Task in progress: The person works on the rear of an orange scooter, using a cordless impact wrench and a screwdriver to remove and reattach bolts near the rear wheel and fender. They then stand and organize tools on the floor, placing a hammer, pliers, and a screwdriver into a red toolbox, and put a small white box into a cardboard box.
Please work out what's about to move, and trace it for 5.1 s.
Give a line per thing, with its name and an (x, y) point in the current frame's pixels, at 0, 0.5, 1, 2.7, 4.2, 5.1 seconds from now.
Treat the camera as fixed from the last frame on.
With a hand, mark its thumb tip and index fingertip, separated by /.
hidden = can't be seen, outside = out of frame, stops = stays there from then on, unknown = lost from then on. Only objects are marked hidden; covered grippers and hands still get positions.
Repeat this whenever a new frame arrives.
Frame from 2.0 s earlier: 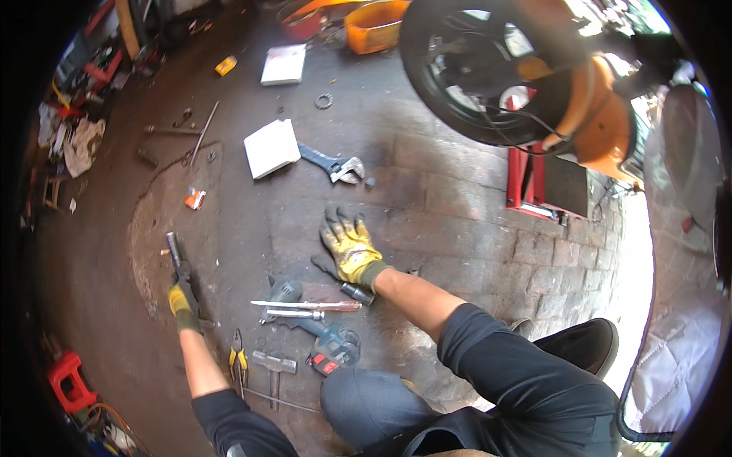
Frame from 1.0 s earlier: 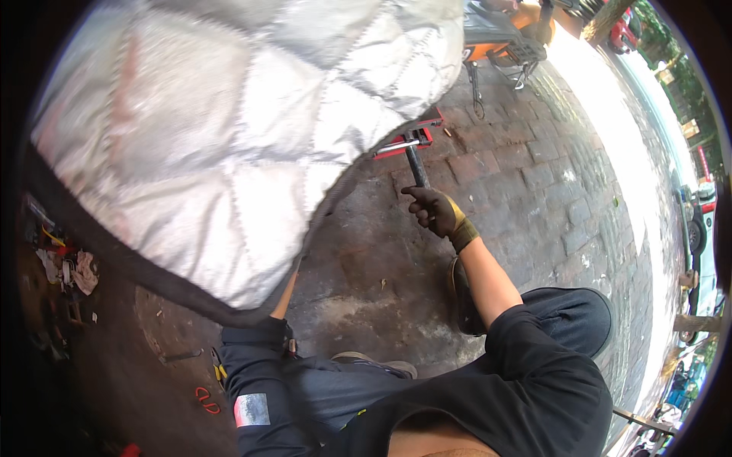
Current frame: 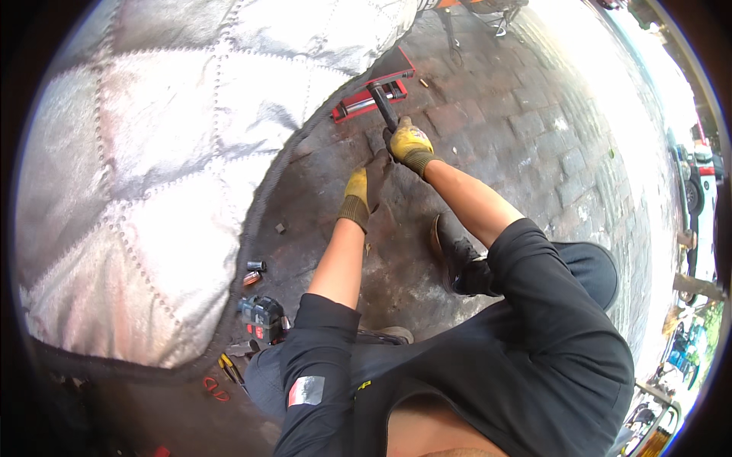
black tubular socket wrench: (384, 111) (392, 120) (387, 117) (384, 114) (389, 126) (384, 119)
left hand: (389, 155)/(390, 156) (354, 168)/(356, 165) (362, 159)/(365, 149) (357, 156)/(369, 158) (352, 153)/(366, 149) (354, 159)/(367, 160)
right hand: (386, 131)/(402, 130) (388, 126)/(377, 126) (397, 121)/(378, 123) (384, 134)/(388, 130) (391, 129)/(374, 134) (388, 132)/(369, 134)

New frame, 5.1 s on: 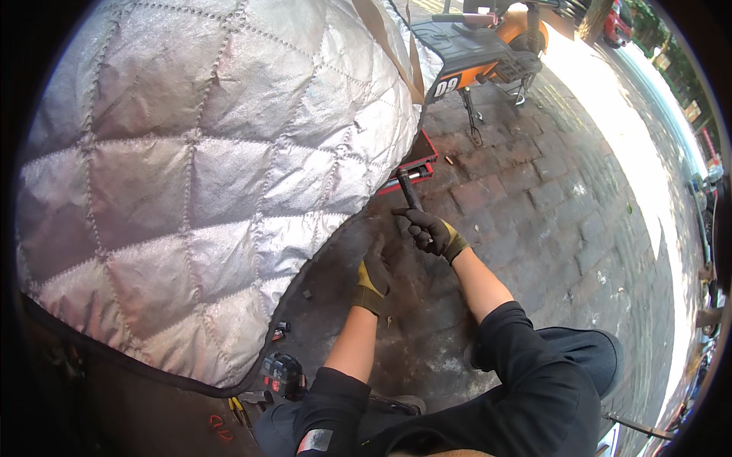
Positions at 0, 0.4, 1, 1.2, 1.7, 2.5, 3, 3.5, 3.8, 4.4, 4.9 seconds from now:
left hand: (381, 236)/(393, 237) (388, 233)/(403, 235) (383, 237)/(391, 234) (383, 236)/(395, 234) (380, 246)/(388, 246) (378, 242)/(385, 240) (367, 244)/(383, 244) (376, 231)/(390, 231) (364, 231)/(385, 226) (379, 234)/(392, 237) (378, 235)/(391, 239)
right hand: (414, 212)/(396, 213) (407, 216)/(411, 220) (410, 217)/(423, 208) (408, 212)/(406, 214) (410, 213)/(413, 205) (408, 213)/(413, 204) (420, 207)/(401, 198) (408, 218)/(417, 198) (414, 205)/(395, 200) (428, 206)/(406, 213) (417, 226)/(428, 219)

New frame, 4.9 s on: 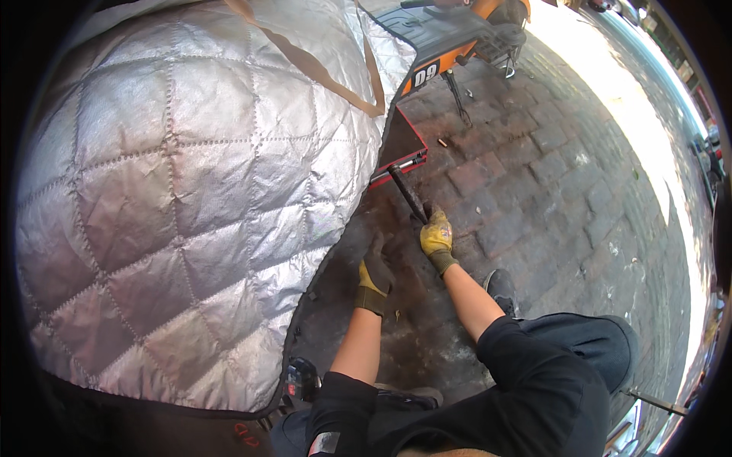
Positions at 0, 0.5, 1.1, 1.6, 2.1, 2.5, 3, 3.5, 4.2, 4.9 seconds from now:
black tubular socket wrench: (409, 198) (406, 238) hidden hidden (234, 317) (253, 383) (257, 350) (251, 383) (297, 405) (329, 427)
long chrome socket extension: hidden hidden hidden (257, 361) (257, 361) (257, 361) (263, 368) (268, 375) (300, 398) (335, 418)
left hand: (379, 233)/(394, 234) (385, 232)/(388, 229) (364, 265)/(361, 268) (358, 283)/(355, 285) (253, 322)/(255, 322) (247, 369)/(253, 366) (258, 342)/(261, 356) (252, 371)/(252, 367) (282, 415)/(285, 385) (317, 424)/(317, 411)
right hand: (419, 217)/(430, 208) (407, 263)/(401, 258) (396, 167)/(388, 162) (392, 169)/(381, 154) (403, 151)/(392, 157) (409, 262)/(407, 275) (306, 328)/(286, 322) (298, 318)/(289, 315) (292, 397)/(283, 389) (285, 361)/(282, 338)

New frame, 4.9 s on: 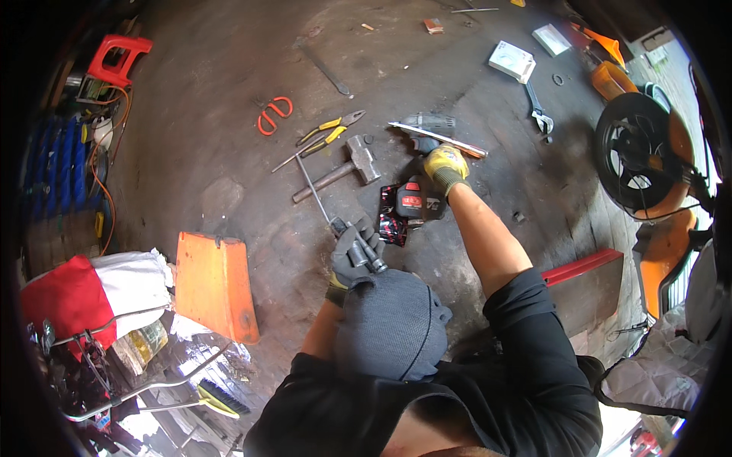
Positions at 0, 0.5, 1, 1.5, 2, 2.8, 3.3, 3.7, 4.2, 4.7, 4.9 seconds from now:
black tubular socket wrench: (349, 242) (358, 241) (364, 233) (402, 214) (397, 241) (398, 268) (399, 271) (398, 270) hidden hidden hidden
red scissor lift jack: (578, 291) (578, 291) (578, 291) (578, 291) (578, 291) (578, 291) (578, 291) (578, 291) (578, 291) (564, 317) (554, 322)
cordless impact wrench: (423, 166) (423, 166) (440, 162) (484, 239) (440, 226) (410, 239) (412, 237) (408, 238) (406, 218) (477, 243) (504, 253)
short chrome deep socket: hidden (468, 159) (462, 163) (455, 169) (455, 169) (429, 157) (435, 220) (416, 228) (397, 236) (447, 272) (455, 285)
long chrome socket extension: (368, 251) (377, 251) (379, 240) (410, 239) (410, 242) hidden hidden hidden hidden (482, 198) hidden
left hand: (350, 227)/(364, 219) (355, 228)/(369, 220) (350, 227)/(375, 212) (408, 219)/(417, 219) (392, 234)/(407, 229) (390, 230)/(405, 228) (397, 230)/(410, 228) (397, 233)/(409, 230) (405, 242)/(412, 237) (440, 226)/(437, 182) (465, 220)/(455, 169)
right hand: (416, 160)/(441, 153) (452, 152)/(463, 151) (433, 154)/(449, 145) (475, 233)/(486, 222) (431, 232)/(443, 219) (412, 170)/(423, 161) (404, 224)/(417, 217) (420, 241)/(415, 234) (534, 266)/(516, 267) (537, 325)/(544, 307) (539, 316)/(546, 302)

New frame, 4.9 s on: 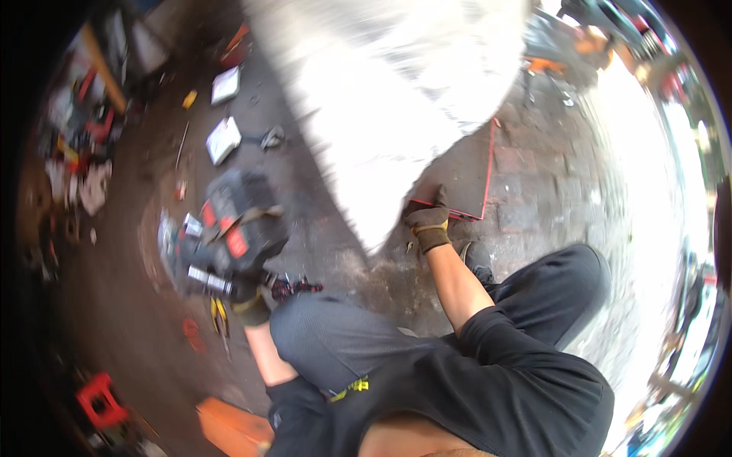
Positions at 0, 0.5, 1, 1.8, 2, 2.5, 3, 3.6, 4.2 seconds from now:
red scissor lift jack: (457, 171) (456, 164) (458, 173) (461, 167) (460, 156) (447, 140) (462, 162) (417, 211) (265, 252)
cordless impact wrench: (217, 238) (174, 244) (184, 262) (196, 280) (195, 274) (243, 256) (315, 324) (231, 455) hidden
short chrome deep socket: (209, 279) (183, 284) (211, 274) (226, 283) (219, 287) (188, 275) (157, 370) hidden hidden
long chrome socket extension: hidden hidden hidden hidden hidden (210, 237) (289, 287) (192, 418) hidden
left hand: (223, 250)/(190, 245) (189, 267)/(157, 255) (217, 260)/(182, 240) (236, 286)/(193, 265) (223, 282)/(189, 276) (208, 302)/(207, 244) (257, 355)/(279, 283) outside/(194, 398) unknown
right hand: (442, 187)/(431, 176) (454, 197)/(448, 192) (497, 224)/(482, 217) (479, 208)/(463, 195) (474, 184)/(460, 173) (476, 170)/(464, 167) (505, 162)/(492, 170) (417, 187)/(408, 203) (302, 274)/(289, 259)

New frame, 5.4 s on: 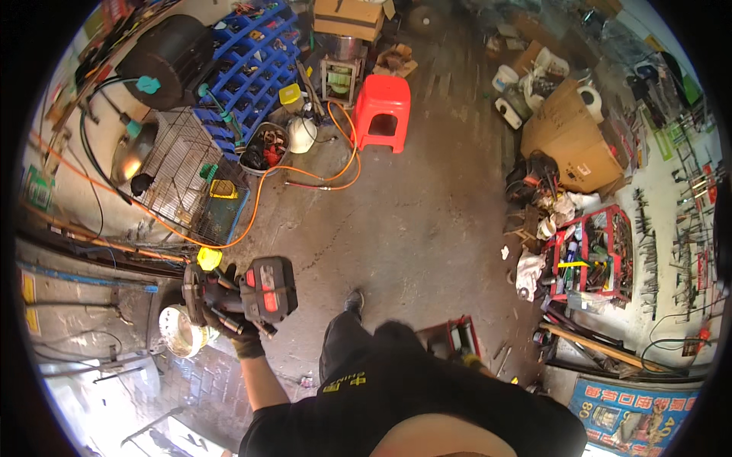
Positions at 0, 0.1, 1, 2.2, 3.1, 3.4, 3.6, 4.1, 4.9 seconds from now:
red scissor lift jack: (452, 340) (459, 321) (457, 204) (440, 157) (349, 86) (338, 92) (339, 96) (342, 95) hidden
cordless impact wrench: (238, 294) (237, 259) (312, 67) (299, 83) (315, 97) (337, 103) (343, 101) (341, 86) (416, 18)
short chrome deep socket: (229, 322) (226, 287) (301, 78) (293, 88) hidden hidden hidden hidden hidden
left hand: (203, 308)/(211, 272) (211, 270)/(207, 243) (291, 62)/(282, 57) (280, 77)/(275, 77) (295, 98)/(291, 100) (324, 104)/(321, 110) (330, 103)/(329, 109) (327, 87)/(328, 89) (409, 12)/(411, 18)
right hand: (449, 358)/(447, 357) (450, 343)/(447, 341) (452, 218)/(451, 221) (445, 169)/(442, 169) (356, 96)/(356, 97) (350, 101)/(348, 101) (351, 104)/(349, 104) (356, 97)/(355, 97) (423, 21)/(415, 17)

